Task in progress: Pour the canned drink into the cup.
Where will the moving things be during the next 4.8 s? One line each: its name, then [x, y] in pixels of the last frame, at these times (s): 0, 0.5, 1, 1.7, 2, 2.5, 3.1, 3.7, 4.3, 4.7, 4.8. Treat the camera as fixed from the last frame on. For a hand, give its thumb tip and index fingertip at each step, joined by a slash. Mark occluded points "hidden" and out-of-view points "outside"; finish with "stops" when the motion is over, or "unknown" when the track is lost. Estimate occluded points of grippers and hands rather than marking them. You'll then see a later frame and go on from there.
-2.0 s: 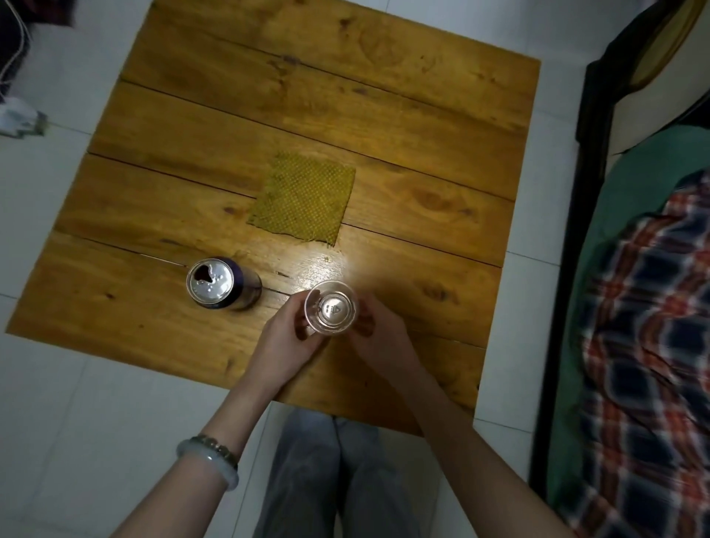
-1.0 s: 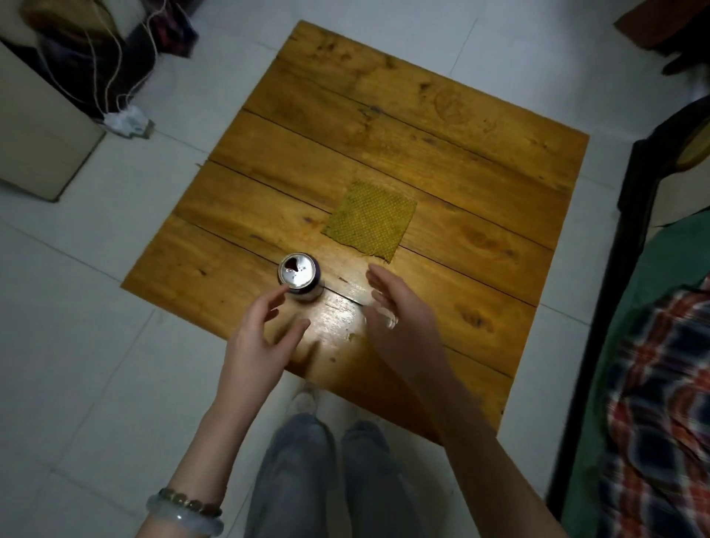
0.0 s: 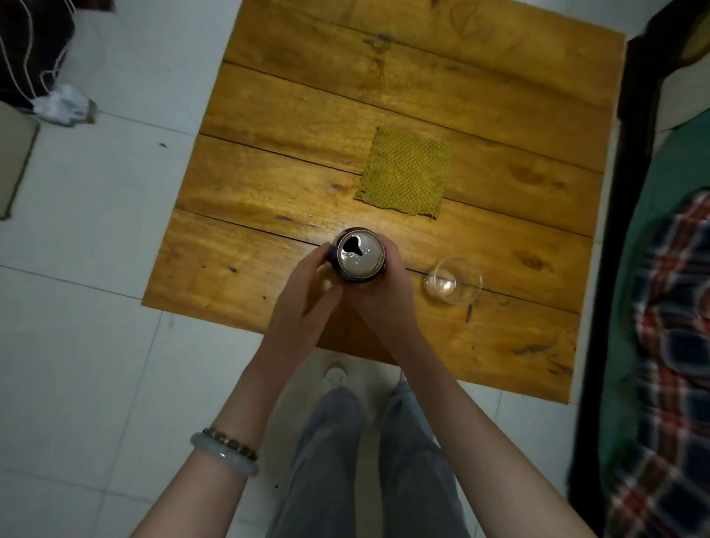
blue Pepsi can: [358, 257] [489, 275] [560, 301] [515, 289] [514, 289] [520, 296] [524, 293] [518, 291] [511, 291] stops
left hand: [338, 285]/[334, 245] [456, 335]/[448, 264] [540, 382]/[530, 308] [518, 353]/[491, 306] [511, 350]/[487, 305] [523, 359]/[500, 307] [526, 355]/[526, 308] [529, 350]/[527, 307] [522, 343]/[521, 309] [529, 346]/[517, 305] [530, 346]/[518, 305]
right hand: [335, 272]/[357, 238] [439, 313]/[505, 244] [536, 336]/[559, 271] [504, 316]/[514, 264] [505, 315]/[515, 261] [513, 321]/[522, 268] [513, 322]/[523, 263] [511, 319]/[522, 260] [503, 320]/[514, 261] stops

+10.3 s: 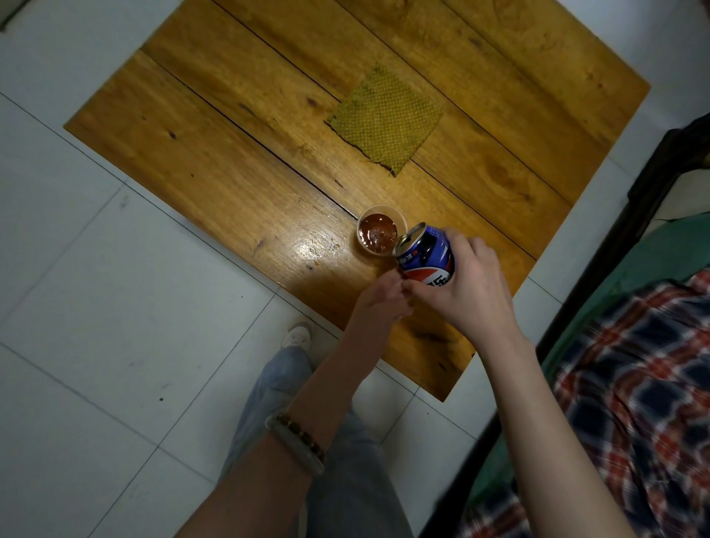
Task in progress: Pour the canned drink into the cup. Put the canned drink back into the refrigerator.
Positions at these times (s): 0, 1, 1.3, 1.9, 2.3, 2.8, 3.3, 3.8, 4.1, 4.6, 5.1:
blue Pepsi can: [426, 256] [424, 252] [427, 250] [385, 178] [312, 171] [315, 186] [318, 192] [317, 188] [315, 192] [181, 166] hidden
left hand: [409, 306]/[414, 276] [408, 303]/[411, 273] [410, 301]/[414, 262] [345, 240]/[361, 161] [271, 210]/[282, 157] [276, 222]/[290, 177] [278, 223]/[290, 179] [334, 223]/[305, 176] [332, 223]/[300, 177] [227, 214]/[163, 143] unknown
right hand: [406, 280]/[440, 226] [406, 276]/[440, 222] [404, 275]/[439, 222] [343, 206]/[394, 144] [279, 192]/[319, 151] [291, 202]/[320, 169] [304, 235]/[333, 190] [317, 266]/[333, 218] [315, 257]/[323, 223] [255, 258]/[236, 204] unknown

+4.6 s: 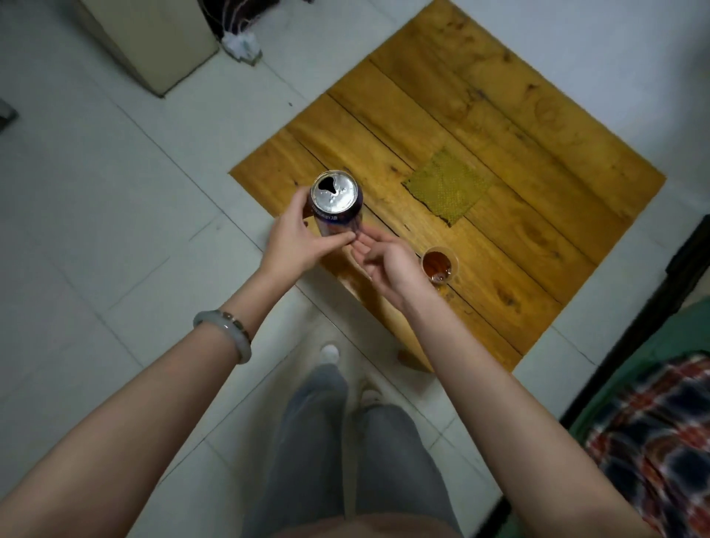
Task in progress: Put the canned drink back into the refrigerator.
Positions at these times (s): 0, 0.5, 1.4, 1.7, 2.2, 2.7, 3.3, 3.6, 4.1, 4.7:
blue Pepsi can: [336, 204] outside hidden hidden hidden hidden hidden hidden hidden hidden
left hand: [358, 234]/[326, 191] [42, 266]/outside unknown
right hand: [362, 264]/[354, 230] [185, 276]/[95, 247] outside unknown

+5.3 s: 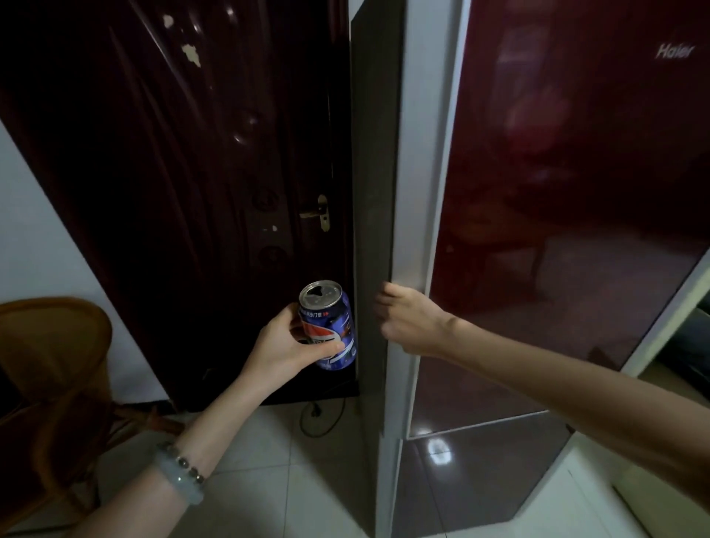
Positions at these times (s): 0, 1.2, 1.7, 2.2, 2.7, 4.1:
blue Pepsi can: [327, 325] outside outside outside outside outside
dark red upper refrigerator door: [544, 227] outside outside outside outside outside
left hand: [342, 350]/[324, 312] outside outside outside outside outside
right hand: [396, 327]/[388, 320] outside outside outside outside outside

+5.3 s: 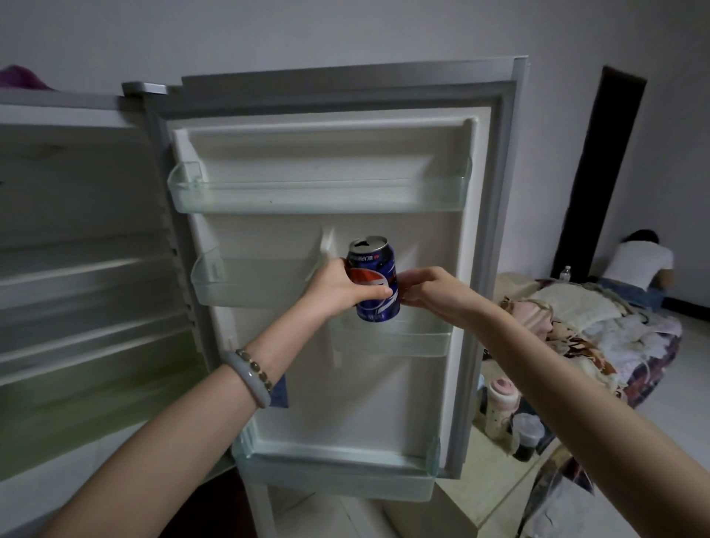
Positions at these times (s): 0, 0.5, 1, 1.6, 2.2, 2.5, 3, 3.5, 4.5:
blue Pepsi can: [374, 278] [378, 302] [375, 307] [375, 307] [375, 307] [375, 307] [375, 307] hidden hidden
dark red upper refrigerator door: [338, 277] [338, 277] [338, 277] [345, 264] [339, 311] [292, 402] outside hidden outside
left hand: [398, 293]/[378, 280] [397, 319]/[375, 302] [382, 312]/[346, 287] [436, 370]/[430, 320] [398, 414]/[402, 360] [342, 484]/[346, 407] outside/[74, 534] outside outside
right hand: [412, 303]/[383, 290] [411, 314]/[393, 317] [432, 301]/[418, 280] [474, 368]/[450, 327] [463, 419]/[433, 360] [446, 508]/[408, 423] outside outside outside

